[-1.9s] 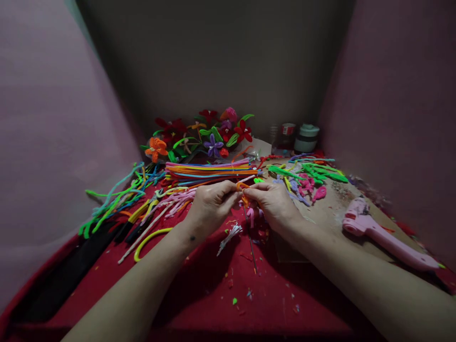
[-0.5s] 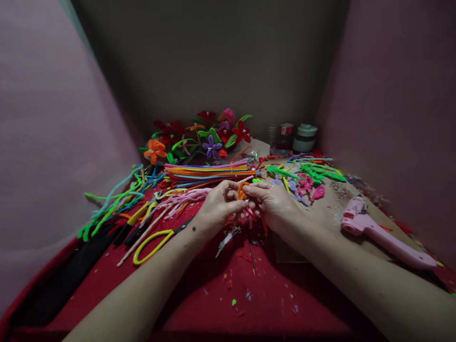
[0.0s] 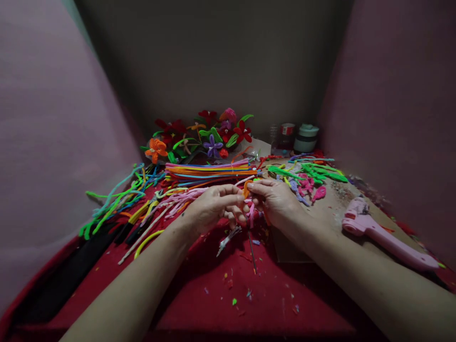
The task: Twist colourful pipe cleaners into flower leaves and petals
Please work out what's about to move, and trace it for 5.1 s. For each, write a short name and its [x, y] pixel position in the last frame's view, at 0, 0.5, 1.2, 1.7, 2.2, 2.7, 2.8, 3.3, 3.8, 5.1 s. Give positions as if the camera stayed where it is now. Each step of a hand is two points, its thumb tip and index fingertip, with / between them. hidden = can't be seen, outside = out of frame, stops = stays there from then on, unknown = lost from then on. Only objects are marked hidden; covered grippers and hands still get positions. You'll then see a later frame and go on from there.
orange pipe cleaner: [247, 191] [238, 186] [234, 184] [240, 186] [250, 197] [245, 204] [246, 198] [245, 198] [240, 198] [238, 198]
left hand: [246, 202]/[245, 202] [235, 189]/[232, 191] [235, 195]/[234, 193] [240, 197]/[241, 196] [243, 204]/[241, 203] [243, 197]/[241, 193] [248, 204]/[245, 201] [247, 208]/[238, 212] [241, 192]/[237, 194] [237, 193]/[235, 196]
right hand: [246, 187]/[250, 189] [236, 204]/[241, 209] [241, 190]/[242, 193] [242, 186]/[237, 186] [246, 182]/[245, 186] [245, 187]/[244, 190] [245, 187]/[244, 192] [245, 183]/[246, 195] [239, 193]/[241, 201] [238, 209]/[242, 212]

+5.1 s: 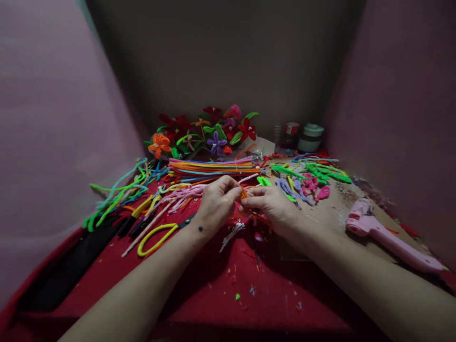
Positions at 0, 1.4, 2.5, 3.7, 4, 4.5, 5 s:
orange pipe cleaner: [243, 195] [241, 196] [242, 200] [242, 213] [246, 209] [248, 193] [255, 182]
left hand: [242, 190]/[240, 193] [242, 187]/[237, 196] [244, 194]/[242, 197] [240, 195]/[240, 200] [244, 195]/[243, 198] [235, 200]/[238, 203] [233, 181]/[231, 188]
right hand: [242, 205]/[246, 208] [246, 201]/[247, 212] [239, 203]/[241, 211] [235, 210]/[240, 214] [237, 205]/[239, 207] [241, 197]/[249, 203] [253, 183]/[260, 187]

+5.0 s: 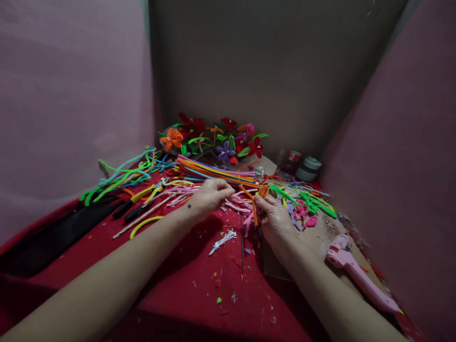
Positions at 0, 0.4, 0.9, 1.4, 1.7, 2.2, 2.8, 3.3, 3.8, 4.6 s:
left hand: [238, 191]/[234, 197] [254, 213]/[249, 216] [251, 206]/[251, 201] [249, 211]/[254, 215] [249, 205]/[246, 211] [249, 210]/[247, 213] [248, 208]/[246, 217] [251, 211]/[249, 220] [248, 207]/[246, 215] [247, 211]/[244, 217]
right hand: [255, 197]/[259, 203] [250, 201]/[255, 206] [249, 202]/[247, 200] [251, 202]/[258, 209] [251, 201]/[252, 207] [252, 206]/[259, 213] [250, 202]/[251, 205] [250, 202]/[249, 205] [255, 201]/[249, 203] [249, 203]/[248, 206]

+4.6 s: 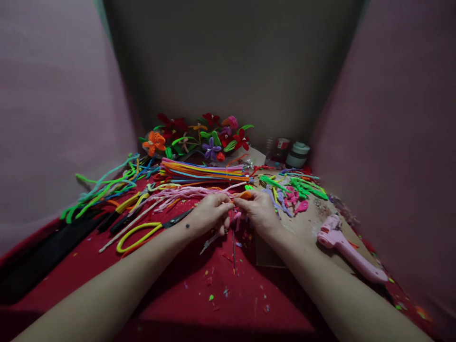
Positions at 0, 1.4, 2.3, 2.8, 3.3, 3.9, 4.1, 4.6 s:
orange pipe cleaner: [235, 197] [277, 197] stops
orange pipe cleaner: hidden hidden [259, 171] [291, 129] [231, 187] [204, 170] [230, 189] [232, 196]
left hand: [234, 206]/[232, 213] [215, 176]/[216, 165] [213, 178]/[216, 171] [213, 177]/[217, 167] [221, 198]/[223, 188] [207, 169]/[208, 168] [229, 185]/[230, 186] [232, 191]/[229, 194]
right hand: [234, 198]/[234, 201] [236, 199]/[232, 204] [274, 173]/[272, 173] [300, 140]/[293, 141] [242, 190]/[237, 191] [249, 180]/[251, 182] [238, 185]/[236, 187] [235, 193]/[235, 198]

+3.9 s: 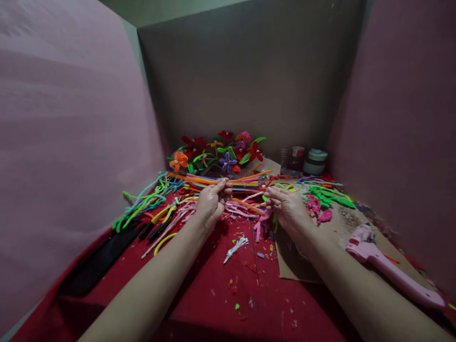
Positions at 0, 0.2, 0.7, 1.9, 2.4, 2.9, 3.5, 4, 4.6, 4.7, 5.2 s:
orange pipe cleaner: [224, 182] [249, 199] [251, 206] [245, 194] [236, 191] [237, 191] [235, 195] [239, 196] [240, 197] [240, 195] [244, 196]
left hand: [226, 181]/[227, 180] [248, 195]/[248, 196] [251, 201]/[248, 204] [255, 206]/[253, 214] [247, 198]/[244, 205] [249, 205]/[248, 209] [245, 200]/[238, 206] [249, 204]/[245, 207] [250, 204]/[244, 214] [251, 204]/[242, 214] [248, 206]/[251, 206]
right hand: [267, 190]/[269, 191] [256, 196]/[254, 197] [254, 203]/[254, 207] [245, 223]/[247, 232] [246, 212]/[244, 211] [245, 214]/[245, 218] [245, 213]/[246, 217] [246, 213]/[243, 214] [248, 213]/[252, 221] [248, 214]/[253, 220] [250, 211]/[252, 213]

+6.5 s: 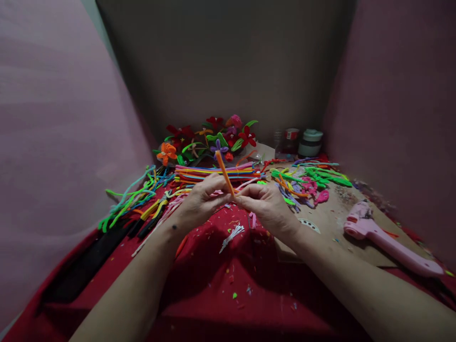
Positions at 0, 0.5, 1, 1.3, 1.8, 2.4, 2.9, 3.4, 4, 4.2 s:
orange pipe cleaner: [229, 182] [236, 182] [233, 183] [231, 183] [230, 186] [225, 190] [230, 189] [233, 201] [239, 208] [239, 205]
left hand: [237, 197]/[236, 199] [237, 195]/[233, 199] [237, 196]/[234, 199] [235, 192]/[231, 196] [235, 197]/[232, 203] [234, 203]/[235, 205] [234, 205]/[231, 208] [234, 208]/[231, 211] [235, 204]/[237, 205] [234, 196]/[236, 198]
right hand: [235, 198]/[238, 206] [236, 198]/[237, 204] [236, 198]/[239, 203] [235, 199]/[240, 205] [236, 199]/[237, 205] [234, 202]/[238, 210] [238, 199]/[233, 200] [237, 202]/[235, 207] [233, 209]/[238, 215] [234, 204]/[240, 209]

